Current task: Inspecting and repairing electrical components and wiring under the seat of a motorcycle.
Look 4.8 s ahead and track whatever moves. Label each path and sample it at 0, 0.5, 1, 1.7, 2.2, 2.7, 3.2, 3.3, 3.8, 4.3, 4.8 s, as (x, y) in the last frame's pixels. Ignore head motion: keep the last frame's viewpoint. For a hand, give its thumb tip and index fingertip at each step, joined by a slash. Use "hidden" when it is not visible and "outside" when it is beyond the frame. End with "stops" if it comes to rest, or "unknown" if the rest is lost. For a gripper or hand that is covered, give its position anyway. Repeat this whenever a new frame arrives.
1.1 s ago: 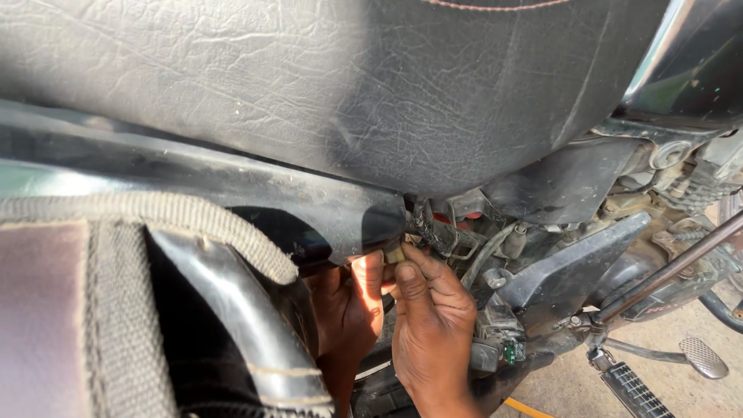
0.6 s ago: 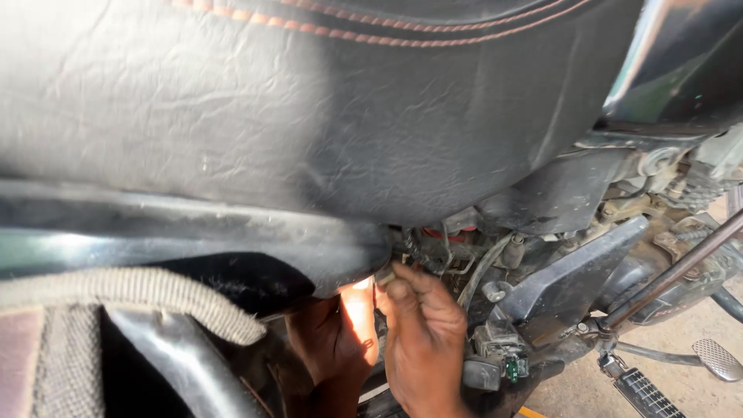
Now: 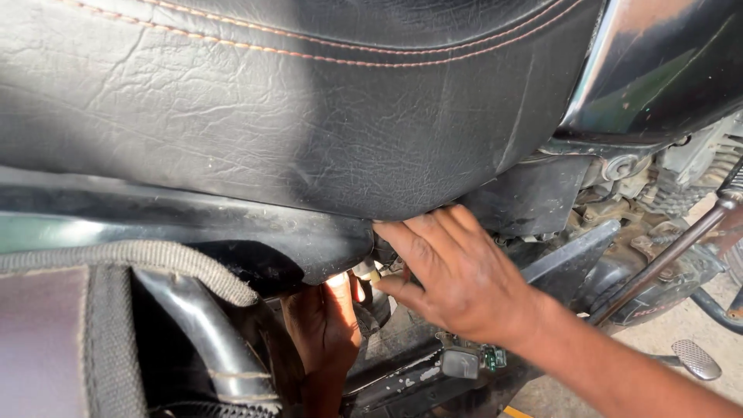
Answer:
cream plastic wiring connector: (367, 272) (369, 282) (372, 281) (392, 283) (393, 283) (389, 267) (375, 262) stops
starter relay with green fuse holder and rubber cap: (477, 359) (477, 359) (477, 359) (477, 359) (477, 359) (477, 359) (477, 359) (470, 350) (465, 310) (464, 322) (462, 316)
left hand: (337, 266)/(353, 289) (341, 276)/(354, 276) (343, 275)/(355, 282) (370, 277)/(353, 298) (376, 278)/(356, 300) (361, 277)/(353, 271) (369, 301)/(366, 287) (398, 319)/(403, 293) (434, 303)/(439, 292) (453, 334)/(452, 307) (446, 328)/(442, 305)
right hand: (379, 290)/(382, 226) (370, 305)/(379, 248) (386, 304)/(388, 253) (403, 302)/(400, 291) (399, 295)/(405, 285) (529, 277)/(517, 258) (457, 394)/(445, 295) (456, 383)/(443, 302) (469, 325)/(469, 288) (485, 304)/(471, 299) (482, 329)/(467, 302)

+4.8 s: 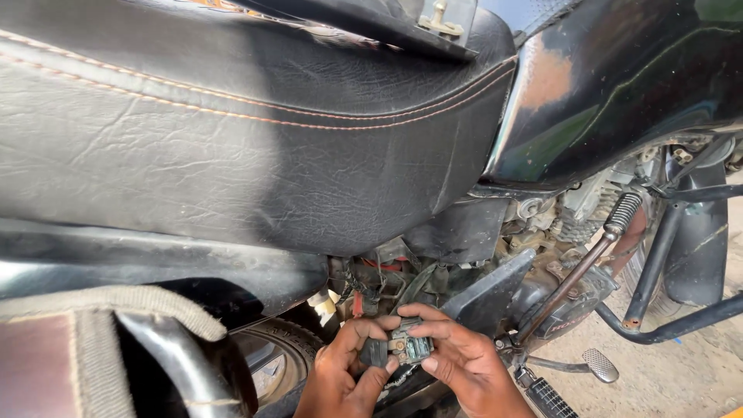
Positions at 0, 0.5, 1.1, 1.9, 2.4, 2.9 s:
starter relay with green fuse holder and rubber cap: (401, 346) (405, 352) (464, 332) (431, 338) (413, 351) (402, 353)
orange and pink test wire: hidden hidden outside outside outside (500, 381)
left hand: (393, 362)/(387, 340) (400, 376)/(385, 357) (410, 364)/(402, 335) (410, 362)/(406, 335) (411, 375)/(413, 333) (415, 379)/(413, 334)
right hand: (425, 358)/(410, 334) (433, 365)/(418, 347) (486, 372)/(477, 342) outside outside (465, 365)/(462, 352)

